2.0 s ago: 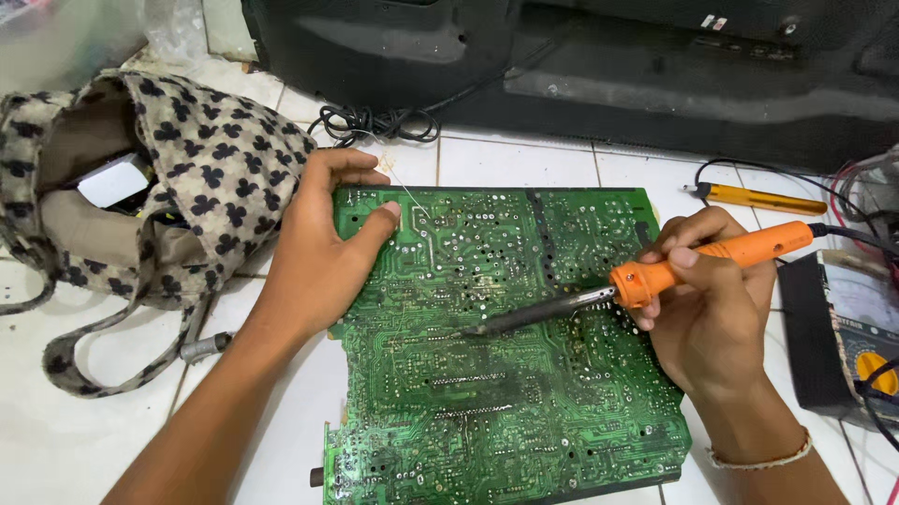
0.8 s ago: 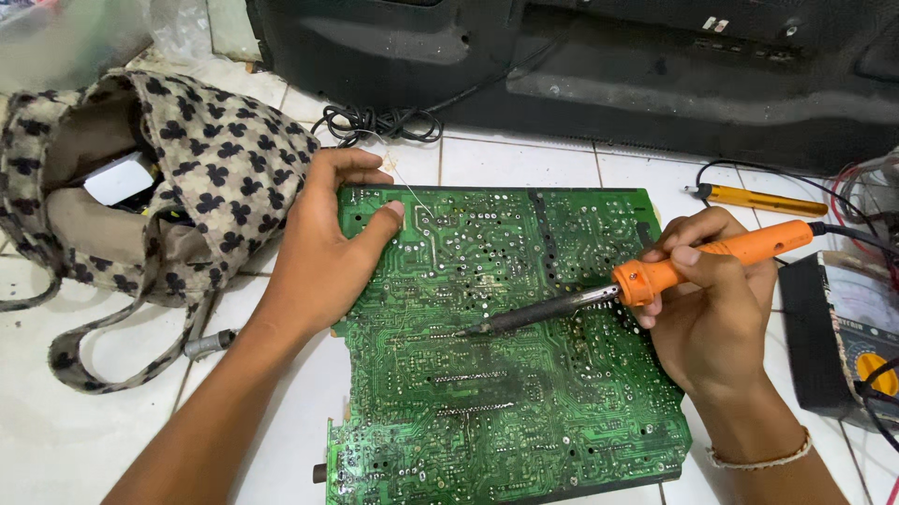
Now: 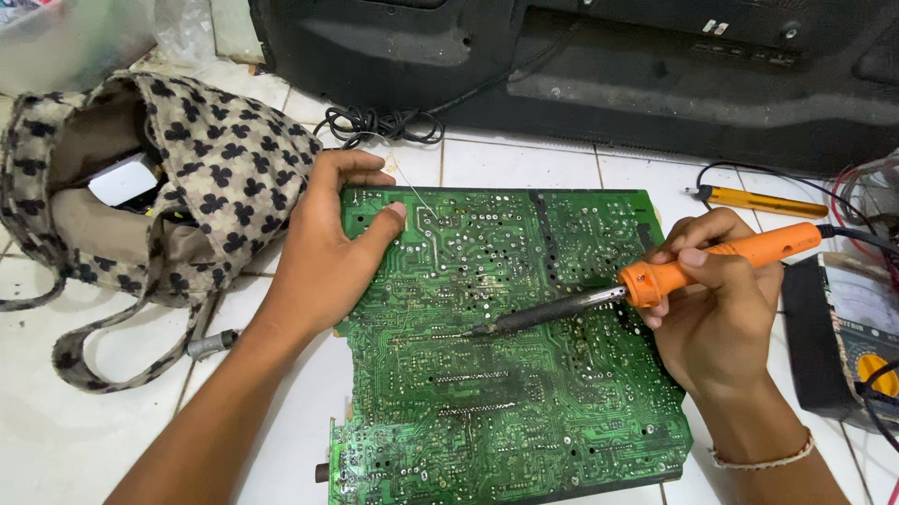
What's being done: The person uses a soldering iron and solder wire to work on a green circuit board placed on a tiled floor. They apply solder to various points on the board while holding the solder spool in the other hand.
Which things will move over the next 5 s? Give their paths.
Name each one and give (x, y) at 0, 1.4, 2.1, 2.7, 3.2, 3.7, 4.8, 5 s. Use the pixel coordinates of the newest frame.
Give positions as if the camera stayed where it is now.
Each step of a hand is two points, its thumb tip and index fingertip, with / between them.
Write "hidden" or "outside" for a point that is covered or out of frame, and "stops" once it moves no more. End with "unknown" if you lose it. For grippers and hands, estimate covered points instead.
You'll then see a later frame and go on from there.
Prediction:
orange soldering iron: (646, 283) (645, 283) (649, 283) (649, 283) (652, 284) (671, 276) (672, 267) (676, 269)
right hand: (687, 257)/(691, 257) (687, 259)/(690, 257) (692, 256)/(695, 255) (693, 257)/(697, 255) (695, 257)/(697, 257) (719, 249)/(721, 251) (718, 245)/(726, 241) (721, 245)/(727, 243)

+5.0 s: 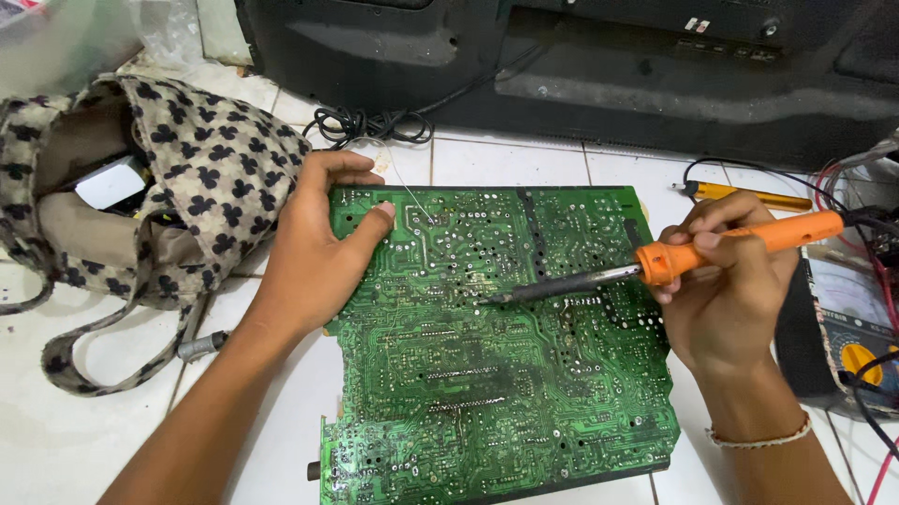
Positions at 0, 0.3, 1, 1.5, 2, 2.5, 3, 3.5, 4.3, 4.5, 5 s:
orange soldering iron: (660, 262) (663, 255) (705, 243) (698, 245) (663, 229) (623, 245) (621, 260) (610, 276) (591, 284) (584, 286) (580, 286)
green circuit board: (497, 338) (499, 338) (498, 339) (500, 336) (499, 341) (499, 340) (500, 346) (515, 353) (528, 367) stops
left hand: (384, 207)/(365, 165) (383, 205)/(366, 165) (385, 206)/(366, 165) (386, 204)/(367, 165) (364, 189)/(364, 169) (370, 182)/(390, 186) (344, 169)/(373, 191) (353, 176)/(381, 206) (356, 178)/(399, 240) stops
right hand: (703, 238)/(709, 236) (711, 232)/(715, 235) (755, 216)/(757, 222) (744, 217)/(749, 220) (718, 218)/(700, 218) (647, 264)/(662, 247) (637, 263)/(655, 261) (635, 287)/(647, 274) (620, 301)/(629, 284) (614, 303)/(627, 284) (605, 303)/(617, 287)

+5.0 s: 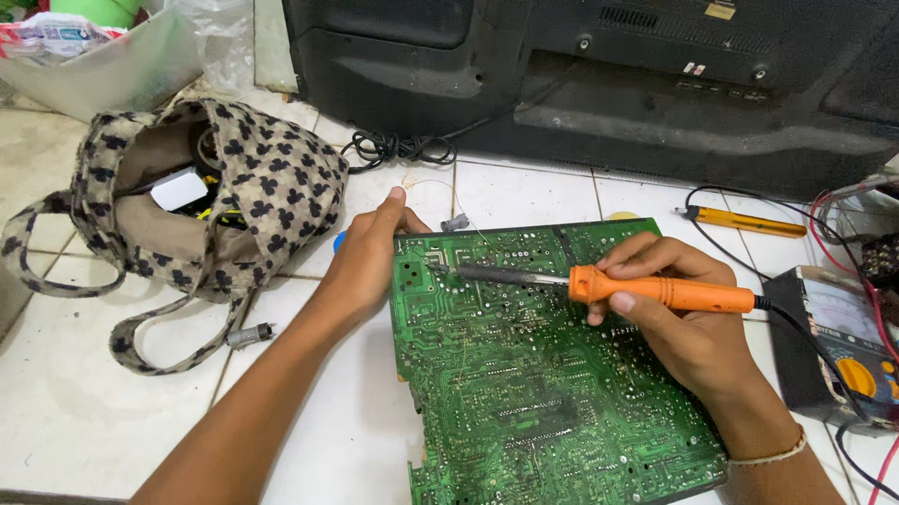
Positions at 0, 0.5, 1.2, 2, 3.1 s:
thin solder wire: (441, 184) (441, 184) (430, 171) (404, 203) (411, 218)
left hand: (396, 189)/(432, 248) (400, 181)/(415, 170) (431, 161)/(428, 148) (410, 199)/(409, 163) (407, 222)/(422, 191)

